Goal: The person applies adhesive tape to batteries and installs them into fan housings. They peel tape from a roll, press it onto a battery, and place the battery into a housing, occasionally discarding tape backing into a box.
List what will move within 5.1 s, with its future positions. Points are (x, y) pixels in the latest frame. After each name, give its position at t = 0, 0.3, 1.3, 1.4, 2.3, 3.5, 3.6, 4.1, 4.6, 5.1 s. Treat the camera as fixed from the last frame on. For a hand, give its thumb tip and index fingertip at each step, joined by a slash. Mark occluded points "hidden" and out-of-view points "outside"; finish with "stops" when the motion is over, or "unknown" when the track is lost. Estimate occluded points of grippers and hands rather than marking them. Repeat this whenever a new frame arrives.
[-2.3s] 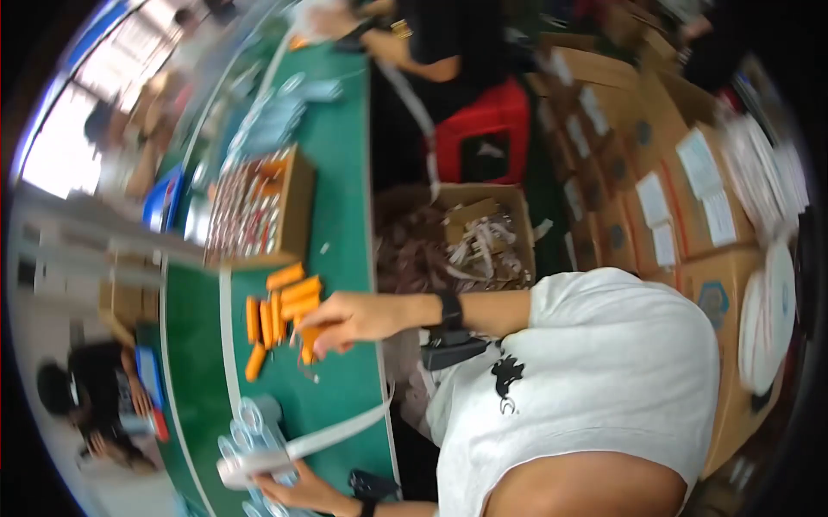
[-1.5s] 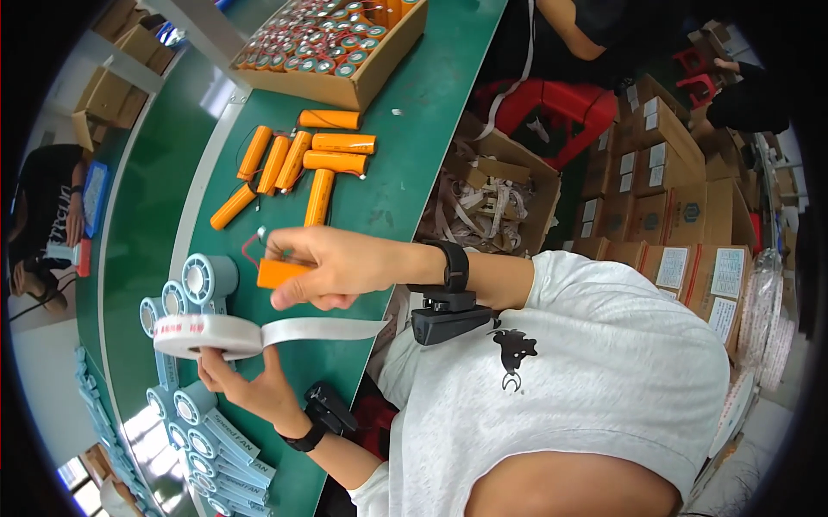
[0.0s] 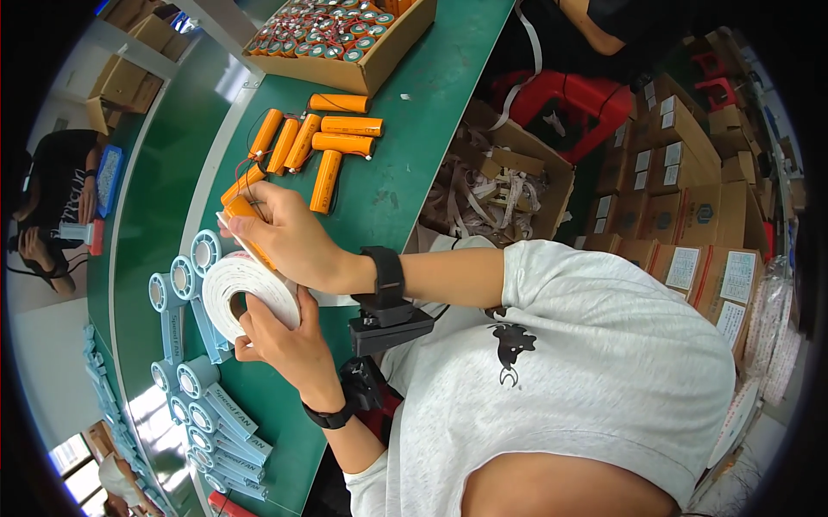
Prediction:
white adhesive tape roll: (250, 300) (265, 387) (274, 408) (274, 408) (274, 408) (274, 408) (274, 408) (274, 408) (277, 414) (239, 336)
orange battery with wires: (251, 229) (198, 190) (288, 252) (267, 249) hidden (132, 186) (118, 168) (160, 156) stops
orange battery with wires: (242, 185) (242, 185) (242, 185) (242, 185) (242, 185) (242, 185) (236, 191) (276, 192) (313, 302) (314, 297)
light blue fan housing: (208, 256) (208, 256) (262, 285) (262, 289) (249, 298) (127, 208) (113, 191) (187, 88) stops
left hand: (299, 290)/(252, 293) (307, 376)/(279, 376) (257, 320)/(230, 289) (242, 317)/(229, 291) (253, 287)/(249, 280) (122, 271)/(111, 226) (103, 239)/(97, 200) (188, 397)/(164, 369) (312, 423)/(277, 415) (280, 327)/(230, 330)
right hand: (230, 221)/(228, 217) (202, 171)/(200, 175) (314, 271)/(280, 274) (284, 266)/(250, 255) (292, 278)/(278, 277) (234, 183)/(225, 177) (238, 190)/(229, 185) (290, 198)/(280, 186) (285, 315)/(286, 314) (301, 343)/(317, 322)

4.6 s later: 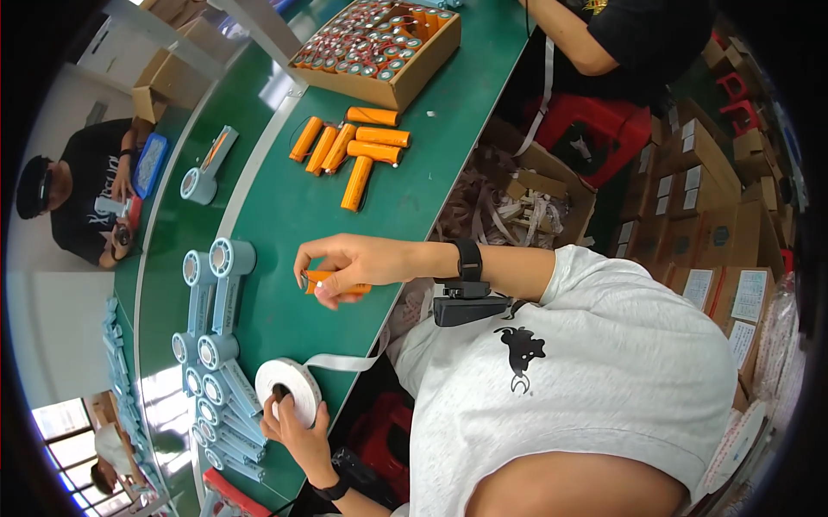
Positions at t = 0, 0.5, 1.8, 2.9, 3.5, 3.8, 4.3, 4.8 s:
white adhesive tape roll: (287, 392) (264, 304) (292, 265) (300, 402) stops
orange battery with wires: (335, 282) (337, 276) (302, 197) (314, 260) (294, 258) (294, 271) hidden hidden
light blue fan housing: (229, 278) (229, 278) (229, 278) (274, 283) (285, 277) (277, 283) (269, 296) (286, 279)
left hand: (320, 411)/(286, 397) (302, 310)/(256, 305) (336, 261)/(290, 263) (279, 303)/(261, 264) (276, 288)/(272, 282) (266, 283)/(262, 276) (253, 280)/(253, 267) (258, 277)/(259, 263)
right hand: (308, 290)/(310, 293) (319, 317)/(337, 303) (277, 199)/(271, 187) (335, 280)/(295, 286) (302, 272)/(289, 263) (301, 277)/(292, 270) (275, 282)/(272, 275) (300, 266)/(296, 264)

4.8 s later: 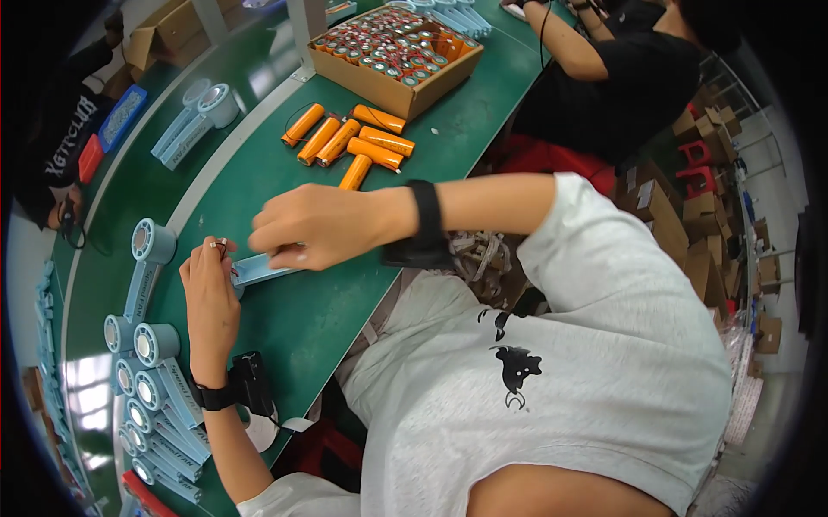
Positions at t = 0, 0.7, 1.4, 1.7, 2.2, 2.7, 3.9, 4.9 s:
orange battery with wires: hidden (280, 267) (134, 148) hidden hidden hidden hidden hidden
orange battery with wires: (387, 141) (387, 141) (391, 137) (382, 146) (383, 146) hidden hidden (408, 141)
light blue fan housing: (255, 270) (252, 280) (120, 169) (141, 171) (140, 165) hidden hidden hidden
light blue fan housing: (204, 121) (204, 121) (204, 121) (204, 121) (281, 71) (299, 205) hidden (301, 203)
light blue fan housing: (185, 112) (185, 112) (185, 112) (185, 112) (260, 56) (264, 185) hidden (247, 210)
left hand: (222, 263)/(225, 247) (214, 266)/(213, 250) (112, 200)/(102, 177) (162, 149)/(152, 128) (224, 112)/(192, 107) (236, 213)/(181, 193) (351, 148)/(339, 88) (241, 389)/(190, 375)
right hand: (281, 256)/(276, 253) (277, 265)/(266, 265) (412, 171)/(404, 158) (413, 160)/(413, 155) (407, 157)/(408, 156) (401, 149)/(393, 147) (388, 151)/(389, 155) (409, 163)/(399, 155)

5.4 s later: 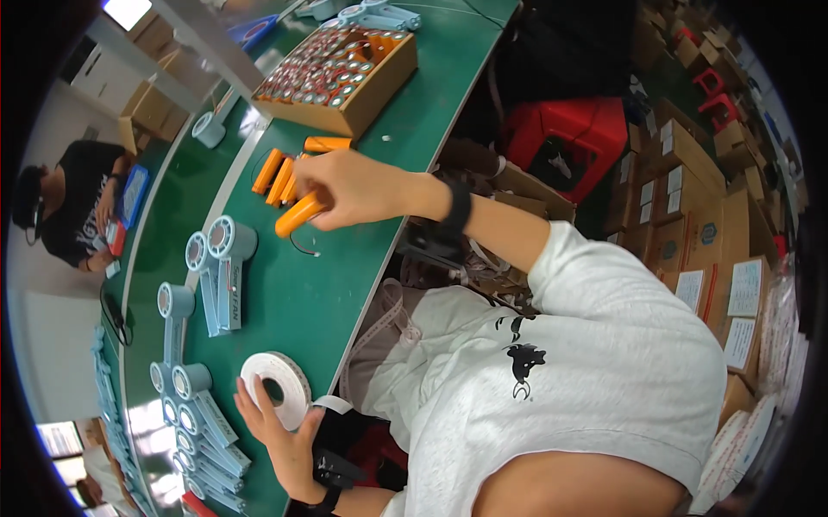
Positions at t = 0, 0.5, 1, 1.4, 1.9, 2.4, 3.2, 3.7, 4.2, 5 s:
white adhesive tape roll: (274, 389) (254, 385) (257, 342) (243, 341) (233, 363) (221, 366) (256, 344) (241, 401) (262, 430) (254, 424)
orange battery with wires: (300, 213) (311, 273) (329, 299) (328, 294) (324, 272) (326, 330) (254, 302) (225, 338) (206, 324) (300, 288)
light blue fan housing: (230, 262) (230, 262) (230, 262) (230, 262) (230, 262) (230, 262) (230, 262) (230, 262) (230, 262) (288, 291)
left hand: (298, 401)/(251, 377) (292, 398)/(262, 391) (308, 344)/(263, 333) (297, 332)/(250, 329) (279, 354)/(245, 354) (269, 349)/(228, 349) (307, 336)/(271, 340) (285, 386)/(255, 395) (287, 432)/(264, 431) (275, 308)/(267, 249)
right hand: (326, 222)/(315, 212) (310, 292)/(313, 289) (299, 289)/(319, 319) (307, 337)/(326, 329) (320, 325)/(318, 294) (322, 358)/(328, 338) (237, 299)/(238, 299) (209, 321)/(205, 335) (215, 330)/(220, 322) (332, 318)/(296, 305)

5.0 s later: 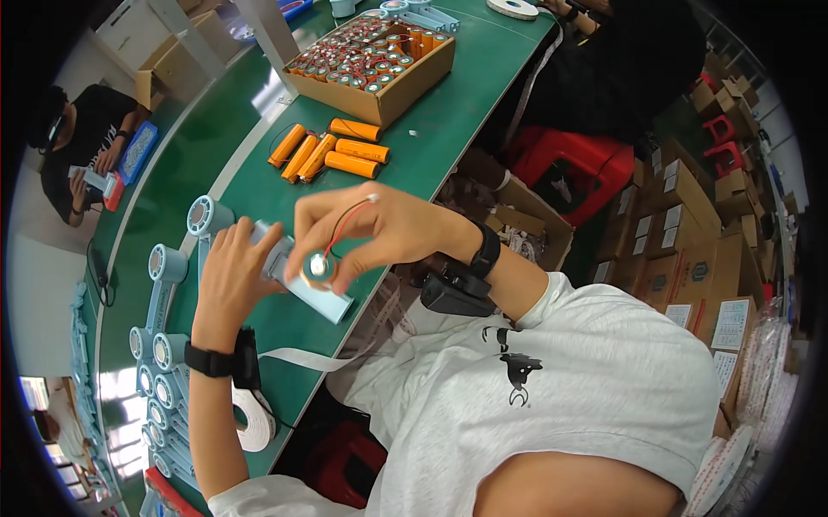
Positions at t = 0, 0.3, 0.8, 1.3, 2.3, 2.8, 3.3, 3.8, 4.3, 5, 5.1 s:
white adhesive tape roll: (250, 417) (250, 417) (250, 417) (250, 417) (250, 417) (250, 417) (250, 417) (243, 376) (203, 307) (227, 230) (220, 237)
orange battery with wires: (320, 269) (325, 236) (315, 280) (313, 289) (292, 266) (222, 130) (263, 92) (263, 92) hidden hidden hidden
orange battery with wires: (352, 164) (352, 164) (352, 164) (352, 164) (352, 164) (352, 164) (345, 155) (328, 274) (323, 264) (248, 208) (244, 206)
light blue fan housing: (295, 274) (285, 286) (292, 300) (286, 300) (269, 277) (212, 137) (249, 100) stops
left hand: (270, 292)/(272, 230) (259, 309)/(241, 281) (285, 317)/(283, 306) (266, 301)/(269, 287) (237, 308)/(231, 261) (185, 167)/(186, 140) (216, 390)/(187, 367) (270, 397)/(231, 398) (246, 323)/(194, 325) (283, 278)/(237, 260) (278, 270)/(231, 264)
right hand: (343, 306)/(306, 288) (333, 260)/(300, 209) (325, 283)/(287, 262) (325, 294)/(313, 291) (323, 228)/(293, 213) (380, 183)/(381, 183) (340, 177)/(345, 168) (313, 320)/(298, 308) (314, 315)/(325, 295) (219, 220)/(230, 232) (218, 209)/(226, 222)

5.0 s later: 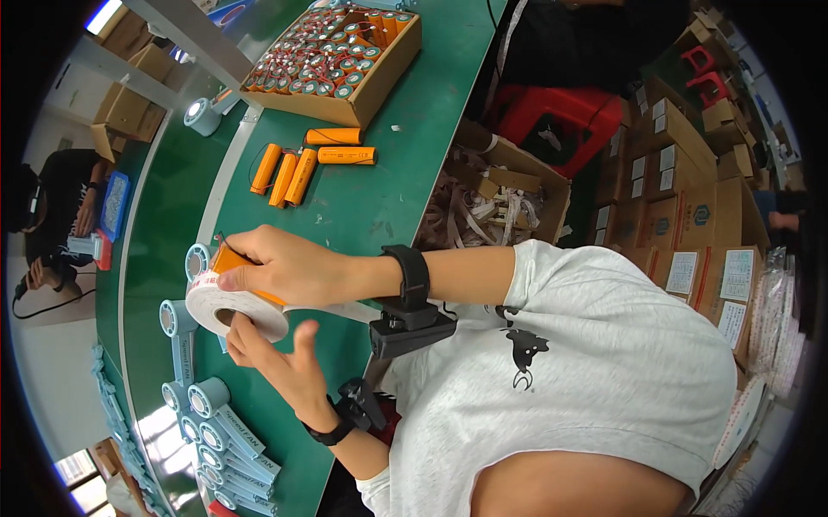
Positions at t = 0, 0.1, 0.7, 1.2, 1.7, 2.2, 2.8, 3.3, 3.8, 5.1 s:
white adhesive tape roll: (235, 310) (232, 316) (265, 407) (269, 418) (269, 418) (269, 418) (269, 418) (269, 418) (268, 410) (215, 365)
orange battery with wires: (246, 271) (242, 272) (219, 185) (242, 217) (272, 255) (297, 288) (305, 287) (170, 224) (186, 187) (186, 187)
orange battery with wires: (300, 177) (300, 177) (300, 177) (300, 177) (300, 177) (300, 177) (300, 177) (300, 177) (301, 201) (325, 301)
light blue fan housing: (199, 261) (199, 261) (199, 261) (224, 308) (271, 288) (265, 290) (263, 296) (167, 238) (177, 206) (177, 206)
left hand: (297, 312)/(247, 307) (290, 306)/(242, 310) (314, 418)/(280, 412) (199, 300)/(209, 251) (269, 309)/(263, 281) (266, 293)/(265, 288) (256, 308)/(248, 271) (159, 267)/(145, 235) (306, 423)/(259, 418) (256, 356)/(223, 360)
right hand: (220, 284)/(234, 287) (215, 274)/(226, 279) (206, 151)/(203, 174) (284, 376)/(272, 366) (301, 287)/(266, 260) (319, 292)/(303, 282) (309, 284)/(293, 283) (299, 214)/(291, 212) (287, 191)/(275, 192) (329, 321)/(295, 289)

